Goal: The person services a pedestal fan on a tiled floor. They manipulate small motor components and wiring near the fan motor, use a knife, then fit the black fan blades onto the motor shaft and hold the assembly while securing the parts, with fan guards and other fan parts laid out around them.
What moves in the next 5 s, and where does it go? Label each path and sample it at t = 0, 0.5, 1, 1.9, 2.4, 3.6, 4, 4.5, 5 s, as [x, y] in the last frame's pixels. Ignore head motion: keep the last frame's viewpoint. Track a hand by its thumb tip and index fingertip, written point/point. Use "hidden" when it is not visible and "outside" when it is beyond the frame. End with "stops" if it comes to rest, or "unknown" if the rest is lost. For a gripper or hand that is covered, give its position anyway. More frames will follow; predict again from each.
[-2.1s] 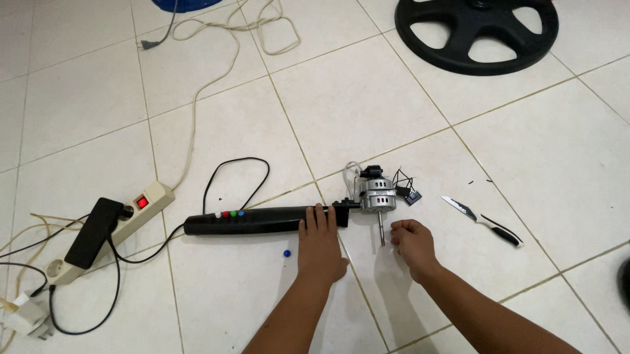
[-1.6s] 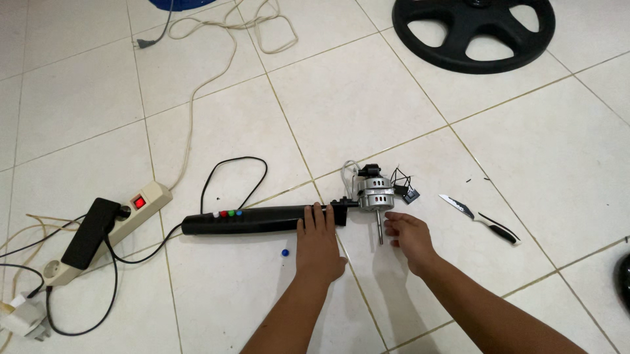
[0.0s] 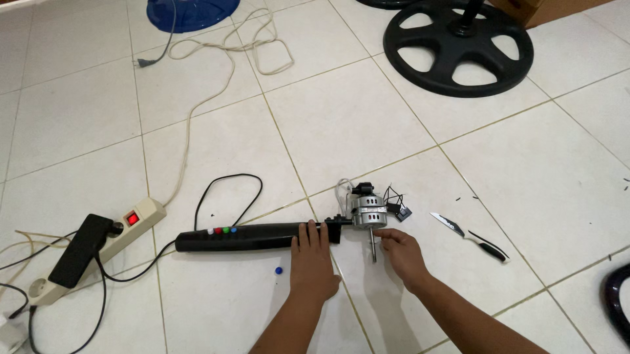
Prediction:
left hand: [339, 277]/[321, 222] [340, 278]/[322, 224] [334, 264]/[317, 221] [266, 259]/[237, 222] [250, 252]/[231, 224] [249, 255]/[233, 221] [316, 261]/[314, 223] [389, 236]/[389, 213] outside/[571, 313]
right hand: [383, 240]/[372, 233] [385, 240]/[374, 234] [380, 232]/[374, 229] [330, 244]/[326, 241] [317, 254]/[314, 249] [355, 263]/[350, 257] [374, 246]/[369, 253] [380, 268]/[388, 268] outside

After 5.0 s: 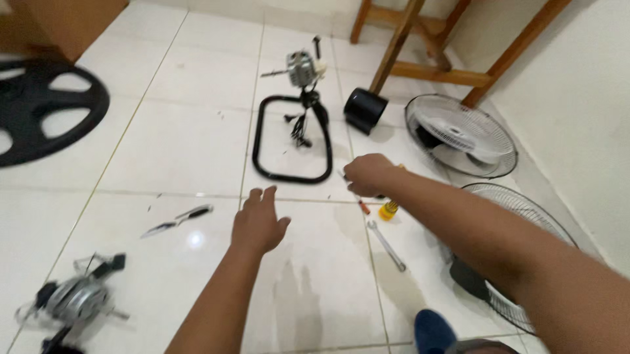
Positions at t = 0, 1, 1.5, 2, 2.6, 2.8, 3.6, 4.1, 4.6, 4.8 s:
black five-blade fan propeller: [472, 279] [472, 279] [457, 258] [456, 248] [448, 227] [444, 207] [406, 164] [410, 178] [356, 186] [372, 182]
left hand: [285, 219]/[270, 187] [389, 228]/[391, 199] [401, 243]/[392, 230] [395, 232]/[393, 223] [383, 213]/[382, 207] [383, 198]/[390, 203] [381, 187]/[386, 147] [394, 193]/[407, 160] [338, 180]/[330, 172] [351, 179]/[341, 168]
right hand: [352, 190]/[358, 182] [490, 258]/[504, 248] [463, 262]/[464, 252] [480, 253]/[476, 251] [456, 235]/[454, 230] [452, 215]/[449, 209] [398, 164]/[383, 151] [391, 177]/[378, 170] [390, 202]/[385, 208] [419, 207]/[412, 217]

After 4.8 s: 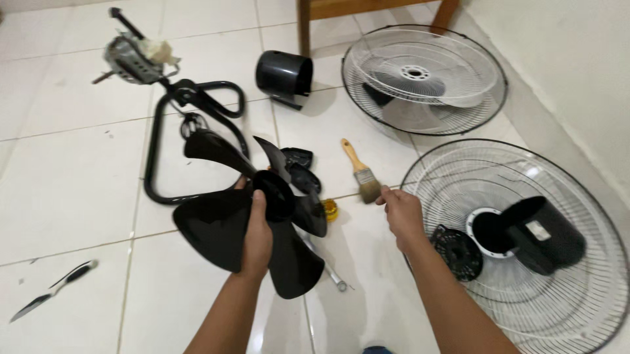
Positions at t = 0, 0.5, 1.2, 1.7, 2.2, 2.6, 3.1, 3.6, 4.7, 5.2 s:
black five-blade fan propeller: [273, 196] [330, 170] [382, 165] [382, 175] [377, 181] [365, 177] [263, 179] [196, 186] [214, 225] [162, 250]
black motor cover with white label: [543, 234] [540, 220] [495, 218] [493, 229] [485, 228] [495, 232] [488, 229] hidden hidden hidden
left hand: [259, 191]/[252, 174] [323, 163]/[308, 148] [379, 154]/[368, 142] [377, 163]/[367, 152] [370, 168]/[362, 158] [352, 165]/[348, 154] [288, 173]/[279, 174] [127, 280]/[131, 248] outside outside
right hand: [381, 188]/[377, 201] [514, 246]/[519, 239] [490, 253]/[488, 242] [491, 259]/[482, 251] [511, 236]/[492, 224] [537, 242]/[525, 236] [268, 227]/[265, 183] [178, 189]/[190, 185] [208, 239]/[200, 218] [166, 250]/[162, 242]

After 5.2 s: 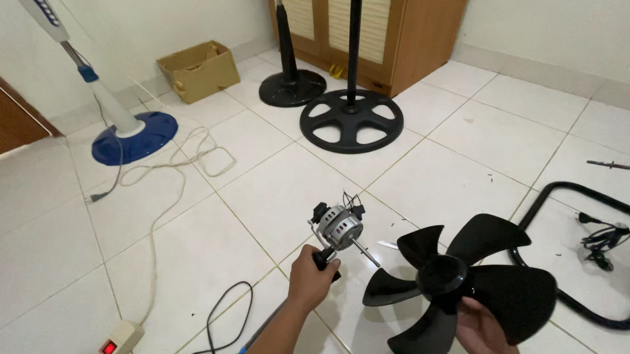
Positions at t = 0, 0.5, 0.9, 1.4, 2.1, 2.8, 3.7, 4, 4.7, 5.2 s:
silver fan motor on black control column: [339, 226] [309, 219] [305, 222] [300, 223] [315, 217] [331, 207] [352, 215] [358, 221] [347, 217] [348, 198]
black five-blade fan propeller: [442, 277] [407, 260] [407, 300] [421, 298] [409, 272] [390, 236] [397, 241] [397, 238] [395, 231] [393, 216]
left hand: [337, 261]/[320, 259] [322, 254]/[315, 253] [319, 250]/[307, 253] [306, 242]/[307, 253] [321, 249]/[316, 242] [327, 229]/[325, 226] [343, 239]/[340, 234] [350, 244]/[347, 238] [374, 240]/[342, 235] [365, 215]/[341, 225]
right hand: [459, 287]/[460, 277] [428, 258]/[406, 265] [422, 286]/[412, 312] [444, 282]/[468, 305] [397, 282]/[423, 260] [404, 241]/[389, 234] [409, 237]/[398, 241] [406, 234]/[398, 237] [401, 230]/[396, 227] [447, 198]/[425, 226]

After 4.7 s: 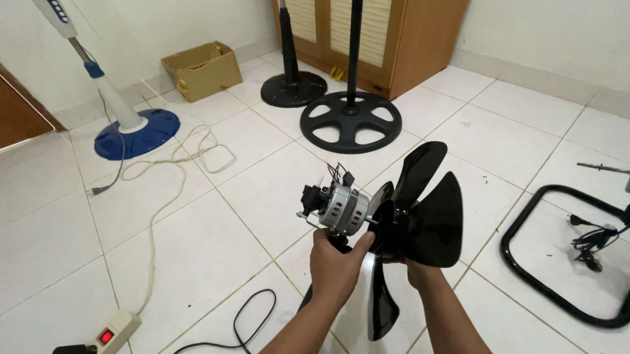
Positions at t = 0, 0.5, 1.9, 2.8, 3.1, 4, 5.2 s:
silver fan motor on black control column: [343, 209] [341, 191] [499, 293] [550, 333] [536, 323] [536, 322] [481, 285]
black five-blade fan propeller: [391, 228] [388, 213] [537, 347] outside outside outside [529, 325]
left hand: [369, 235]/[338, 230] [361, 211]/[337, 221] [491, 326]/[476, 321] outside outside [527, 353]/[514, 350] [484, 316]/[473, 319]
right hand: [396, 227]/[391, 224] [441, 196]/[420, 224] outside outside outside outside outside

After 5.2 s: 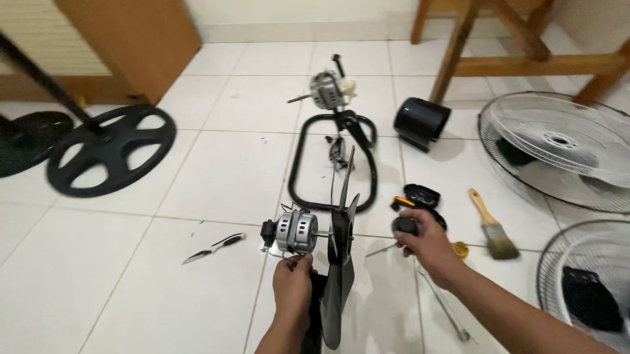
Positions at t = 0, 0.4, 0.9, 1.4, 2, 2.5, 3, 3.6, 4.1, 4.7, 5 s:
silver fan motor on black control column: [296, 231] [217, 260] [232, 258] [250, 255] [249, 256] [250, 257] [251, 257] [256, 258] [265, 256] stops
black five-blade fan propeller: [340, 237] [262, 241] [281, 244] [298, 245] [297, 245] [297, 245] [299, 247] [303, 249] [314, 246] [313, 242] [307, 242]
small black blade locking cap: [405, 226] [290, 233] [296, 238] [314, 241] [310, 242] [309, 243] [310, 244] [316, 245] [326, 243] [326, 240] hidden
left hand: [308, 255]/[307, 262] [236, 270]/[244, 275] [242, 267]/[256, 279] [261, 265]/[271, 279] [261, 266]/[271, 279] [262, 265]/[272, 278] [265, 265]/[274, 279] [280, 264]/[276, 282] [307, 266]/[287, 283] [303, 261]/[282, 283] [299, 257]/[286, 279]
right hand: [397, 234]/[401, 217] [294, 228]/[286, 231] [299, 244]/[293, 232] [311, 224]/[323, 247] [313, 246]/[310, 236] [327, 234]/[320, 219] [332, 241]/[323, 229] [317, 241]/[321, 252] [324, 232]/[326, 243] [322, 219]/[317, 237] [320, 227]/[323, 228]

